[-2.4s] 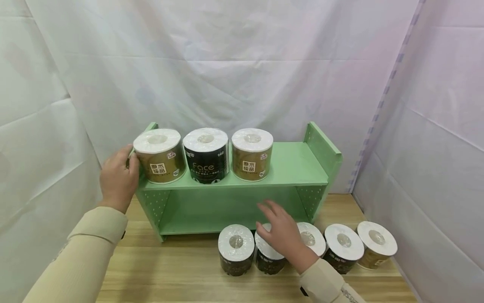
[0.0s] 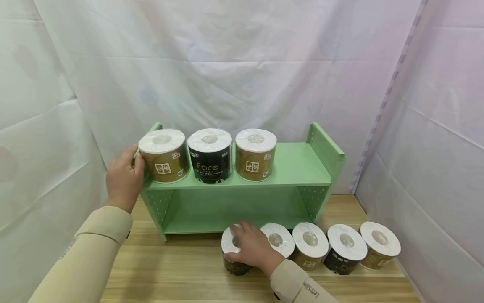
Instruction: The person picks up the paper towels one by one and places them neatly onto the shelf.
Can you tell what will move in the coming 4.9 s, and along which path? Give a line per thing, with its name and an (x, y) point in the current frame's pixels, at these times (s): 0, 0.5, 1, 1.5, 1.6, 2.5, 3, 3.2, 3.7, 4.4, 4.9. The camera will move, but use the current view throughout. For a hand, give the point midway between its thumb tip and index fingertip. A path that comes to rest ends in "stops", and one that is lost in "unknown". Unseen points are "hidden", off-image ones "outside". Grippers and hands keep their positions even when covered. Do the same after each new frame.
black-wrapped paper roll: (239, 250) (238, 250) (238, 250) (239, 250) (238, 250) (238, 250) (237, 249) (235, 248) (232, 244) (232, 238) (233, 235)
right hand: (227, 243) (226, 244) (225, 244) (225, 244) (226, 243) (227, 244) (226, 242) (225, 241) (222, 237) (224, 232) (226, 229)

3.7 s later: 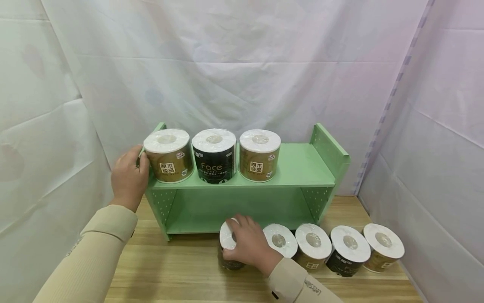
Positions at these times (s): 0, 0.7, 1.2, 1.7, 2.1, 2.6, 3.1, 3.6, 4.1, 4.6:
black-wrapped paper roll: (235, 244) (236, 239) (236, 235) (244, 230) (255, 223) (269, 216) (281, 209) (295, 201) (303, 195) (306, 184)
right hand: (225, 237) (227, 232) (229, 229) (237, 224) (249, 218) (264, 207) (279, 198) (292, 189) (302, 180) (304, 167)

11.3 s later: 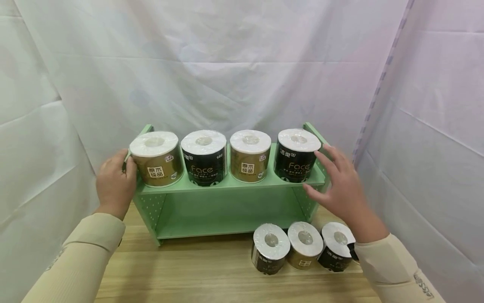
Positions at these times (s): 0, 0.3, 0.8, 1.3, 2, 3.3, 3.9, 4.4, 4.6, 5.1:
right hand: (312, 168) (310, 180) (305, 197) (297, 213) (282, 223) (271, 236) (267, 242) (264, 246) stops

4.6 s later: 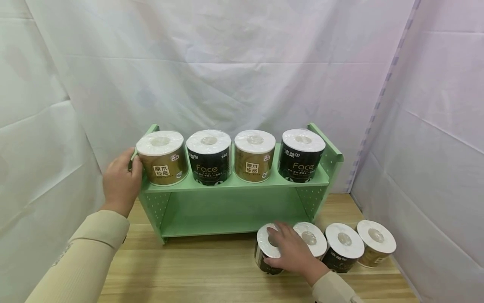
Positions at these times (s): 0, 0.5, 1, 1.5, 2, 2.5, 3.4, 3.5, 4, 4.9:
black-wrapped paper roll: (272, 248) (273, 249) (272, 249) (272, 248) (271, 248) (265, 248) (248, 248) (245, 248) (232, 243) (215, 232)
right hand: (267, 246) (266, 245) (266, 245) (265, 243) (265, 243) (261, 243) (243, 245) (241, 245) (227, 241) (210, 231)

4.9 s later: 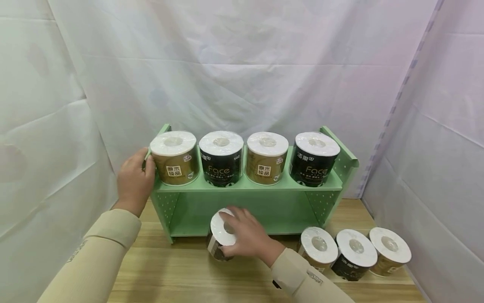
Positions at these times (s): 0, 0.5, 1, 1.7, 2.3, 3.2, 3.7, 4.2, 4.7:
black-wrapped paper roll: (225, 234) (218, 226) (212, 222) (204, 218) (198, 216) (193, 215) (190, 214) (187, 214) (185, 213)
right hand: (220, 232) (213, 225) (206, 221) (198, 217) (192, 214) (186, 213) (183, 214) (180, 214) (177, 212)

